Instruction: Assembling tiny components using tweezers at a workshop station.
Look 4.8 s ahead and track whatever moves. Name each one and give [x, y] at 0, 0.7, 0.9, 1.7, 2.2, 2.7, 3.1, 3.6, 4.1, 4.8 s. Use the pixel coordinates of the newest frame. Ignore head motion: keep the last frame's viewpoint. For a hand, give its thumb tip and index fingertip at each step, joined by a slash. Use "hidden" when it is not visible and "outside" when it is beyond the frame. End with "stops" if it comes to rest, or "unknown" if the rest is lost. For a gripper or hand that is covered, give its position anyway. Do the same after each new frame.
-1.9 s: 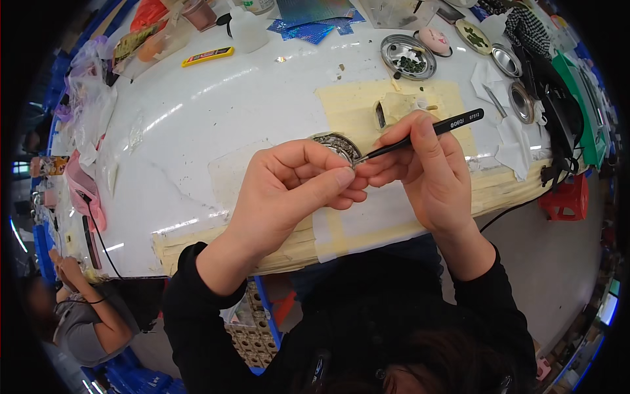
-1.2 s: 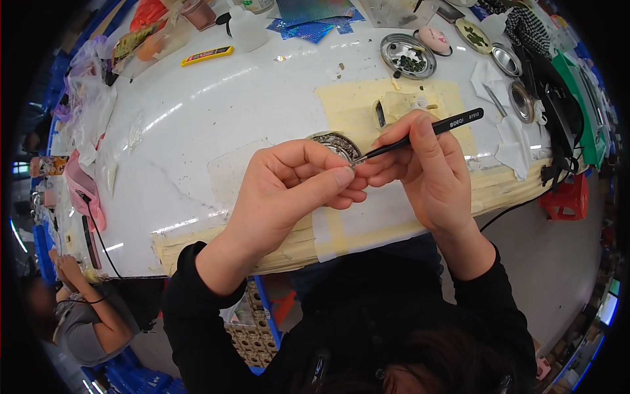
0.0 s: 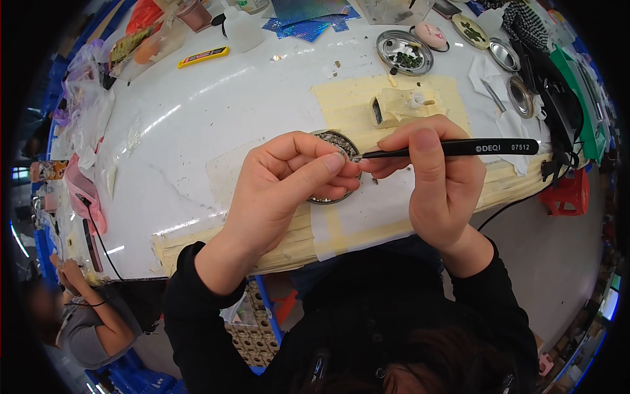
black tweezers: [448, 149] [441, 122] [431, 121] [416, 121] stops
right hand: [428, 129]/[388, 141] [416, 107]/[383, 130] [432, 101]/[381, 126] [421, 97]/[375, 128] [422, 97]/[375, 129] [419, 98]/[374, 131] stops

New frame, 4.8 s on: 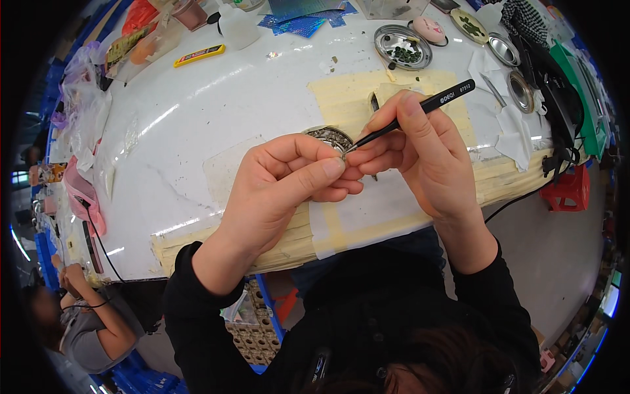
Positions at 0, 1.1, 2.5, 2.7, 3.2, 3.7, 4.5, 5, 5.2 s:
black tweezers: [411, 115] [420, 120] [427, 119] [432, 124] [429, 172] [429, 160] [415, 116] [420, 122] [422, 122]
tiny metal component: [344, 157] [337, 143] [339, 151] [332, 142] [335, 145] [336, 146] [347, 159] stops
left hand: [332, 157]/[337, 162] [321, 141]/[330, 142] [323, 150]/[331, 154] [319, 143]/[327, 148] [318, 141]/[327, 147] [316, 143]/[327, 146] [334, 160]/[337, 163] [334, 164]/[336, 163] [335, 166]/[336, 163]
right hand: [416, 92]/[372, 125] [407, 105]/[368, 136] [429, 104]/[382, 122] [424, 117]/[383, 128] [377, 180]/[365, 161] [397, 165]/[370, 150] [423, 92]/[374, 125] [424, 102]/[377, 131] [423, 104]/[378, 132]

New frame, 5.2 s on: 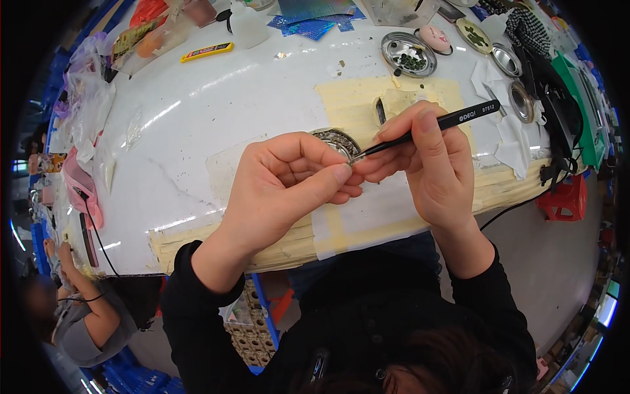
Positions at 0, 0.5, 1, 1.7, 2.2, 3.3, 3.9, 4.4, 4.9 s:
tiny metal component: [350, 163] [350, 162] [343, 146] [336, 136] [335, 135] [346, 153] stops
left hand: [341, 168]/[341, 165] [340, 164]/[340, 166] [327, 144]/[335, 147] [324, 138]/[333, 142] [319, 137]/[331, 136] [335, 153]/[338, 157] stops

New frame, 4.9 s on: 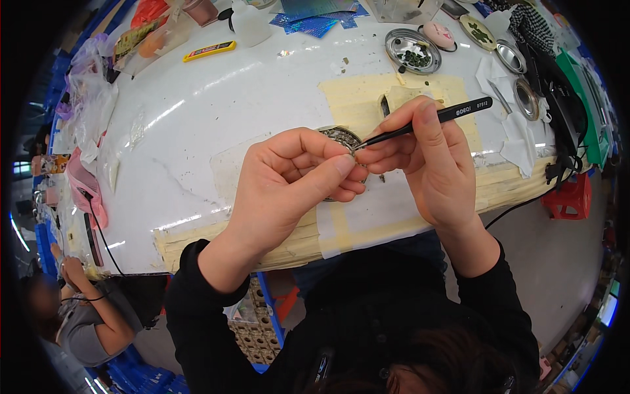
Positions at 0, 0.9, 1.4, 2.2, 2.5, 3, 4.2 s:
black tweezers: [424, 123] [431, 129] [436, 129] [442, 136] [444, 137] [443, 134] hidden
right hand: [434, 103]/[381, 127] [435, 112]/[387, 130] [430, 113]/[385, 131] [428, 125]/[389, 135] stops

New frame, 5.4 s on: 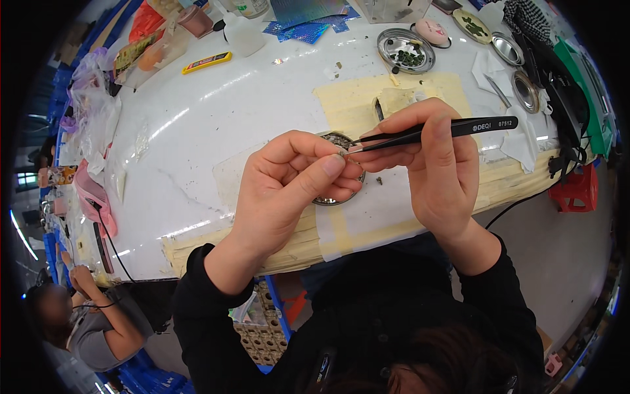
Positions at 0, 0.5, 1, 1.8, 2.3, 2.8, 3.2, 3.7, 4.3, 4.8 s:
black tweezers: [435, 132] [451, 161] [409, 159] [435, 163] [453, 167] [474, 167] [495, 183] [441, 225] [429, 258] [424, 259]
tiny metal component: [343, 153] [308, 123] [314, 142] [327, 151] [381, 158] [362, 130] [369, 149] [385, 199] [389, 217] [382, 219]
left hand: [327, 157]/[335, 155] [294, 130]/[305, 123] [302, 153]/[302, 148] [315, 163]/[317, 156] [370, 164]/[371, 159] [353, 134]/[350, 131] [355, 156]/[355, 150] [376, 212]/[377, 203] [374, 222]/[379, 218] [371, 227]/[373, 223]
right hand: [445, 114]/[386, 124] [415, 155]/[398, 143] [356, 157]/[364, 149] [380, 156]/[386, 151] [412, 164]/[418, 157] [434, 165]/[435, 155] [455, 171]/[448, 170] [397, 203]/[399, 190] [401, 219]/[401, 212] [404, 223]/[396, 213]

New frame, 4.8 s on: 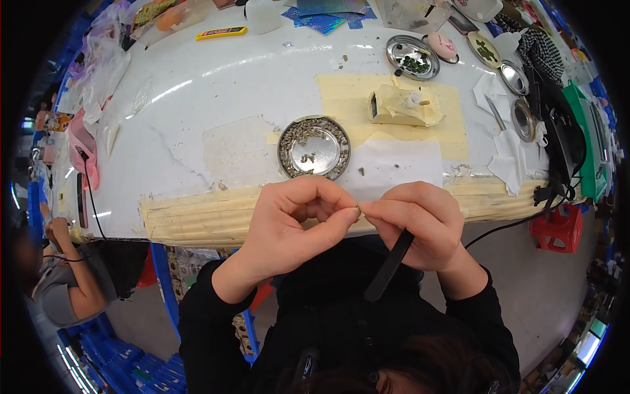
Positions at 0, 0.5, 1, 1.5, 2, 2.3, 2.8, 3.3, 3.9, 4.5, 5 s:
black tweezers: [396, 254] [467, 167] [474, 182] [443, 226] [407, 266] [405, 273] [456, 233] [454, 218] [456, 215] [457, 213] [470, 199]
tiny metal component: [359, 209] [314, 93] [320, 91] [320, 91] [320, 91] [320, 91] [320, 91] [320, 91] [320, 91] hidden hidden
tiny metal component: hidden hidden hidden hidden hidden hidden hidden hidden [311, 167] [320, 91] hidden
left hand: [347, 213]/[349, 210] [304, 97]/[303, 94] [305, 93]/[307, 85] [385, 283]/[391, 268] [371, 278]/[375, 263] [367, 278]/[370, 270] [258, 174]/[274, 168] [315, 192]/[310, 179] [299, 171]/[295, 162] [314, 89]/[309, 87] [359, 132]/[360, 123]
right hand: [380, 216]/[375, 202] [421, 178]/[407, 174] [434, 184]/[426, 194] [372, 270]/[405, 252] [362, 270]/[388, 262] [360, 275]/[388, 265] [416, 215]/[404, 219] [406, 204]/[408, 197] [422, 189]/[416, 189] [421, 186]/[425, 179] [432, 174]/[437, 170]

